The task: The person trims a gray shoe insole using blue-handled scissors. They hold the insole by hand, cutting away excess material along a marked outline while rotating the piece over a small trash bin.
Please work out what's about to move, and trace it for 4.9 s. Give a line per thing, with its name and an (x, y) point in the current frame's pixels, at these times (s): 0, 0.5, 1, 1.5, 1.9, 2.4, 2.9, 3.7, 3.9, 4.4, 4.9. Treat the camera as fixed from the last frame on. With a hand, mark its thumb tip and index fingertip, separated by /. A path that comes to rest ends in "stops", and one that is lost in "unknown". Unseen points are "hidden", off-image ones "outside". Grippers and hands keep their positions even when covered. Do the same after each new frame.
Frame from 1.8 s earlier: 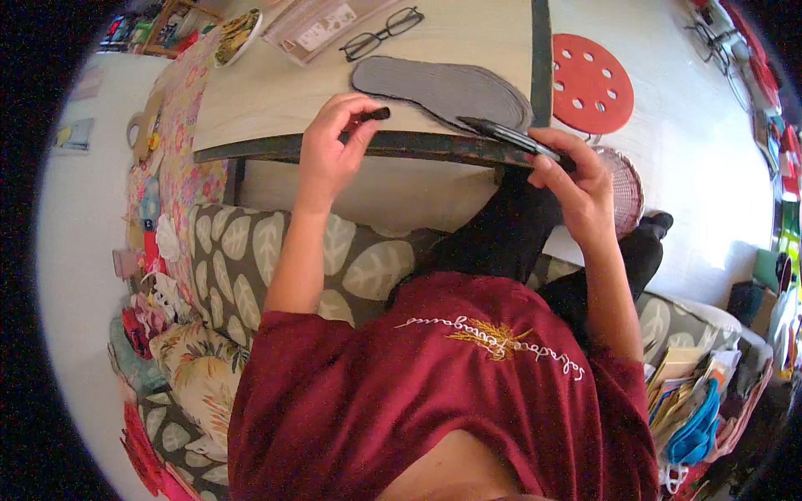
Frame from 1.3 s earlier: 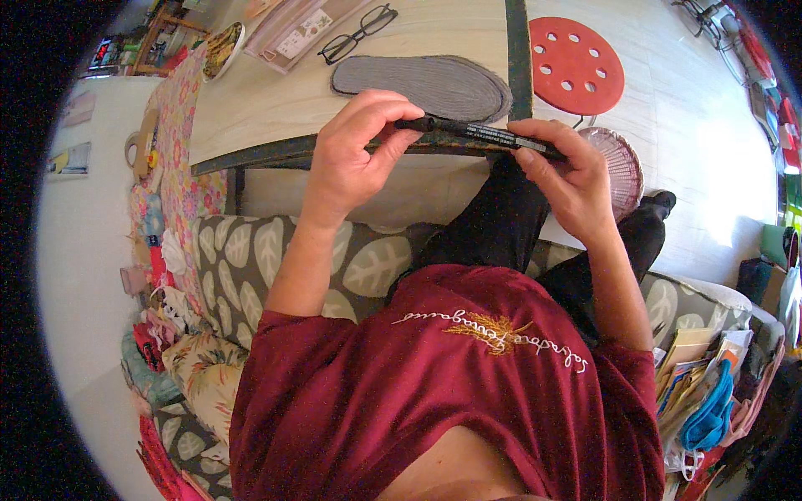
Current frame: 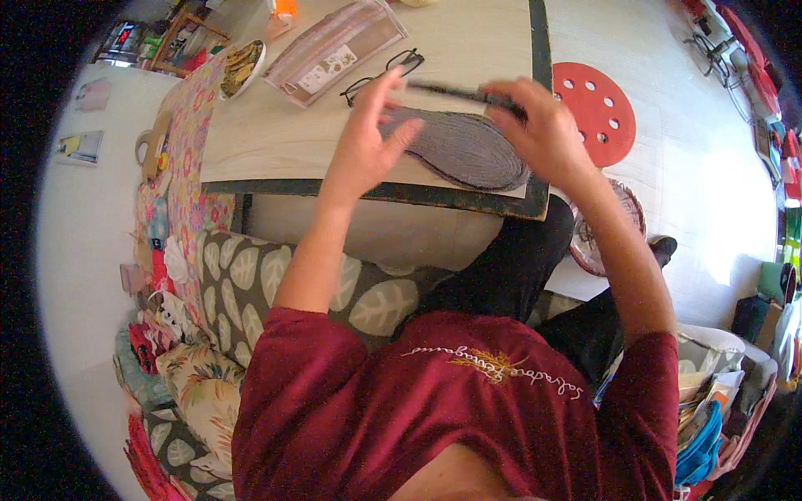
black marker pen: (464, 94) (465, 61) stops
black marker cap: (419, 84) (436, 46) stops
smooth-edged gray insole template: (454, 143) (454, 143) (439, 137) (524, 43) (682, 261) (658, 409) (662, 399) stops
gray insole with marked outline: hidden hidden hidden (445, 141) (445, 141) (445, 141) (427, 139) (636, 310) (617, 319) (600, 277) (595, 244)
blue-handled scissors: hidden hidden hidden hidden hidden (598, 375) (597, 372) (657, 376) (645, 334) (641, 284) (640, 286)
left hand: (420, 120)/(407, 81) (365, 171)/(362, 159) (412, 201)/(418, 196) (431, 212)/(446, 218) (430, 187)/(454, 141) (446, 199)/(482, 150) (417, 160)/(433, 145) (620, 311)/(654, 316) (589, 333)/(613, 335) (603, 260)/(605, 253) (614, 237)/(616, 220)
right hand: (496, 111)/(490, 89) (479, 134)/(489, 96) (486, 159)/(508, 126) (572, 65)/(568, 64) (706, 275)/(707, 263) (690, 423)/(689, 415) (608, 373)/(615, 372) (660, 393)/(660, 371) (654, 341)/(636, 309) (609, 306)/(653, 273) (631, 293)/(635, 269)

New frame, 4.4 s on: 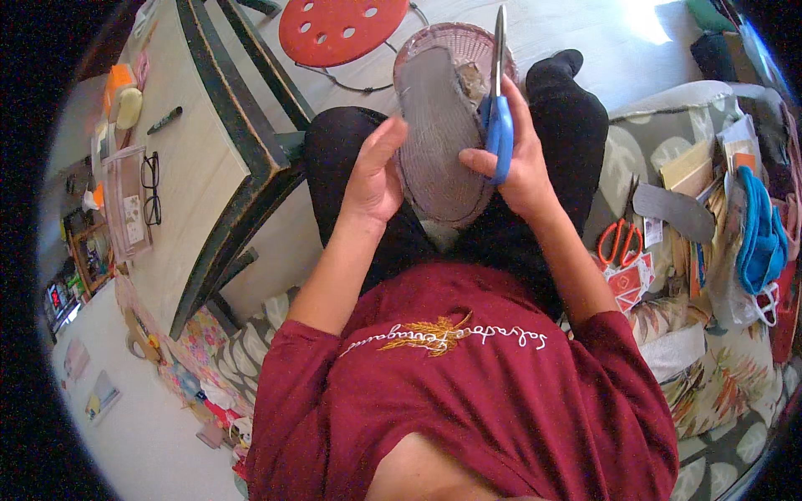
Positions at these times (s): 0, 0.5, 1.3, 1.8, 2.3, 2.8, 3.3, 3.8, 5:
gray insole with marked outline: (441, 135) (417, 106) (407, 79) (397, 74) (418, 63) (397, 99) (402, 78) (408, 83) (409, 93)
blue-handled scissors: (497, 100) (509, 103) (518, 92) (503, 90) (557, 31) (499, 98) (475, 121) (478, 126) (477, 134)
left hand: (400, 121)/(417, 108) (411, 84)/(410, 64) (422, 87)/(420, 66) (412, 76)/(404, 55) (250, 91)/(323, 53) (384, 77)/(380, 62) (404, 55)/(403, 44) (399, 48)/(406, 46) (415, 70)/(414, 49)
right hand: (461, 160)/(504, 76) (488, 121)/(487, 90) (493, 110)/(491, 80) (474, 100)/(480, 82) (529, 51)/(527, 28) (479, 104)/(477, 93) (462, 129)/(459, 127) (468, 131)/(460, 129) (455, 146)/(461, 124)

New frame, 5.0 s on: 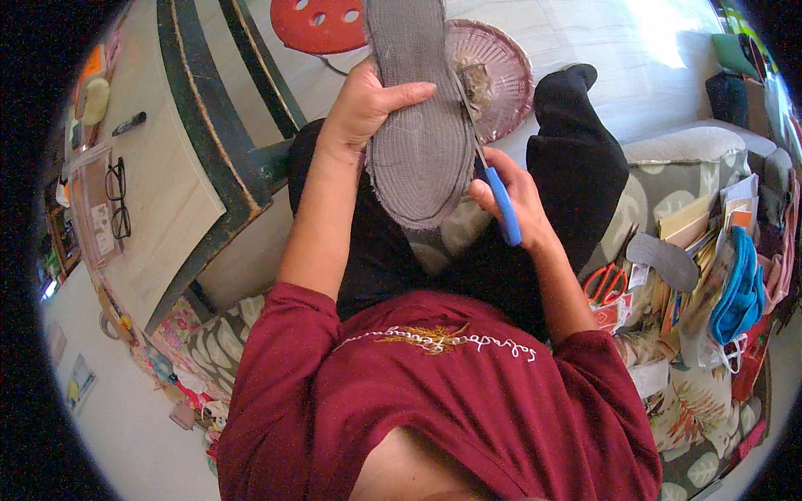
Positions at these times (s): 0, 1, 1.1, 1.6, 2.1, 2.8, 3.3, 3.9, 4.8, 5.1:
gray insole with marked outline: (417, 110) (427, 117) (428, 118) (431, 109) (439, 110) (441, 107) (437, 114) (443, 115) (430, 117) (438, 119)
blue-handled scissors: (486, 169) (483, 153) (482, 154) (481, 149) (485, 143) (495, 139) (486, 142) (485, 144) (474, 150) (479, 144)
left hand: (431, 90)/(432, 60) (445, 100)/(448, 69) (445, 100)/(448, 69) (444, 80)/(448, 68) (455, 86)/(461, 80) (455, 91)/(440, 57) (458, 91)/(454, 75) (459, 97)/(464, 92) (455, 87)/(452, 63) (459, 87)/(463, 78)
right hand: (463, 187)/(471, 154) (456, 167)/(467, 149) (455, 166)/(465, 149) (453, 160)/(463, 147) (455, 153)/(465, 134) (466, 147)/(472, 128) (460, 149)/(463, 132) (456, 150)/(465, 131) (445, 161)/(459, 137) (448, 152)/(464, 122)

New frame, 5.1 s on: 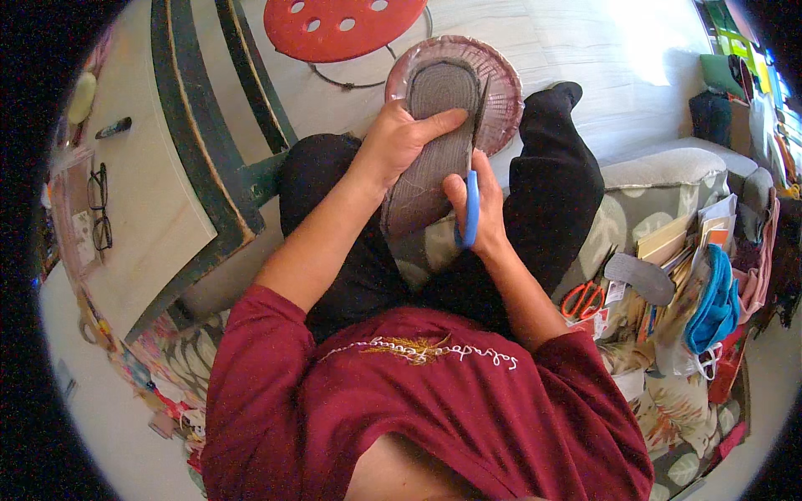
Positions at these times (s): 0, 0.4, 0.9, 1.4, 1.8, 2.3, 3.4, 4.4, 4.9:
gray insole with marked outline: (434, 144) (434, 143) (434, 145) (438, 147) (438, 151) (435, 144) (435, 157) (434, 172) (437, 176)
blue-handled scissors: (472, 170) (474, 168) (473, 170) (484, 166) (485, 168) (486, 171) (504, 179) (521, 182) (527, 193)
left hand: (458, 113)/(462, 103) (462, 111)/(468, 110) (461, 112)/(466, 104) (464, 123)/(472, 110) (464, 128)/(469, 113) (457, 118)/(465, 105) (459, 126)/(472, 116) (464, 146)/(470, 131) (469, 157)/(472, 143)
right hand: (442, 178)/(458, 146) (441, 176)/(455, 149) (443, 178)/(455, 159) (453, 177)/(464, 142) (453, 179)/(468, 147) (458, 181)/(465, 163) (474, 198)/(478, 170) (504, 210)/(505, 184) (509, 220)/(513, 192)

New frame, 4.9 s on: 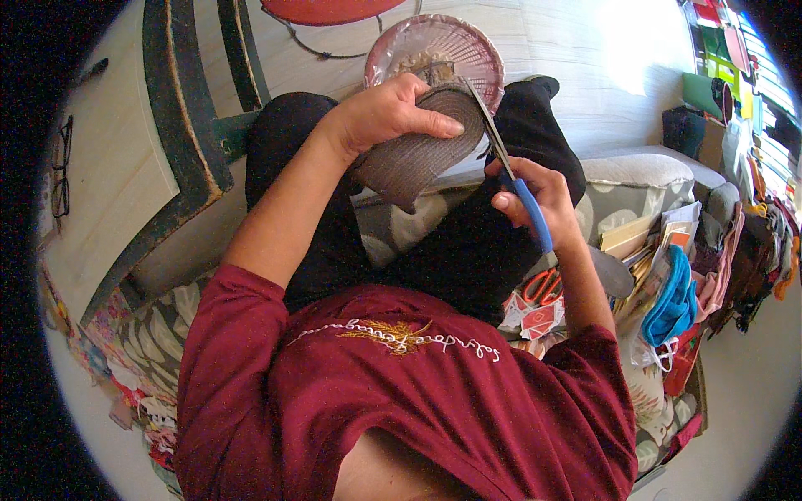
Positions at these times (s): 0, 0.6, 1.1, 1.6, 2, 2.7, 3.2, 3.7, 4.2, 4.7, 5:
gray insole with marked outline: (420, 147) (482, 74) (450, 37) (439, 42) (436, 44) (428, 36) (427, 30) (433, 32) (437, 28) (442, 17) (446, 22)
blue-handled scissors: (509, 173) (503, 171) (486, 128) (480, 113) (476, 111) (477, 125) (470, 128) (480, 125) (475, 125) stops
left hand: (458, 130)/(459, 118) (469, 81)/(498, 99) (501, 53)/(493, 49) (485, 51)/(481, 46) (479, 48)/(477, 53) (476, 52)/(471, 40) (467, 53)/(462, 35) (474, 62)/(468, 35) stops
right hand: (491, 197)/(492, 171) (487, 173)/(469, 158) (468, 125)/(458, 110) (457, 104)/(466, 89) (453, 101)/(463, 94) (454, 122)/(453, 113) (442, 129)/(447, 118) (455, 123)/(458, 109) (448, 127)/(450, 118) stops

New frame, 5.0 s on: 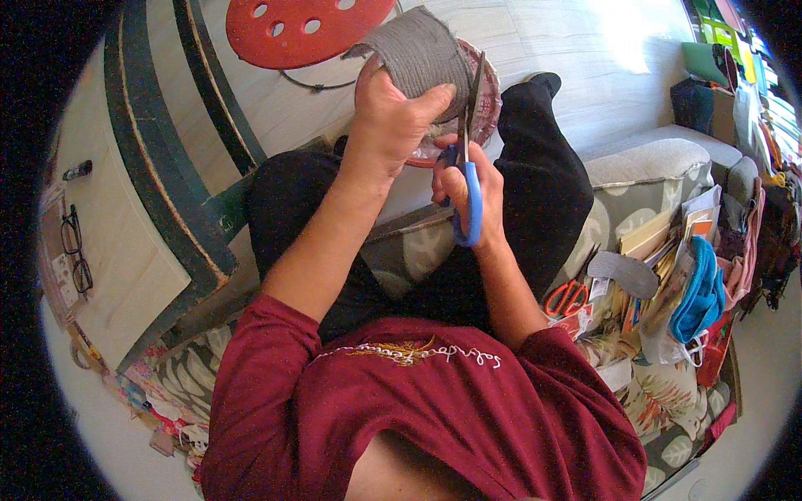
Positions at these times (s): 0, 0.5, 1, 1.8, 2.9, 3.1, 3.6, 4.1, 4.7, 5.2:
gray insole with marked outline: (414, 53) (412, 55) (416, 54) (424, 60) (432, 70) (431, 70) (428, 70) (450, 82) (422, 76) (422, 69)
left hand: (447, 92)/(439, 65) (440, 87)/(437, 57) (441, 95)/(438, 55) (443, 98)/(442, 57) (450, 97)/(449, 61) (449, 97)/(448, 60) (442, 86)/(441, 53) (460, 112)/(456, 69) (441, 71)/(440, 54) (438, 63)/(429, 48)
right hand: (441, 165)/(442, 145) (433, 172)/(435, 154) (431, 172)/(437, 150) (432, 172)/(441, 156) (437, 166)/(442, 160) (434, 169)/(444, 162) (445, 168)/(439, 156) (451, 155)/(448, 139) (453, 172)/(436, 147) (436, 177)/(437, 153)

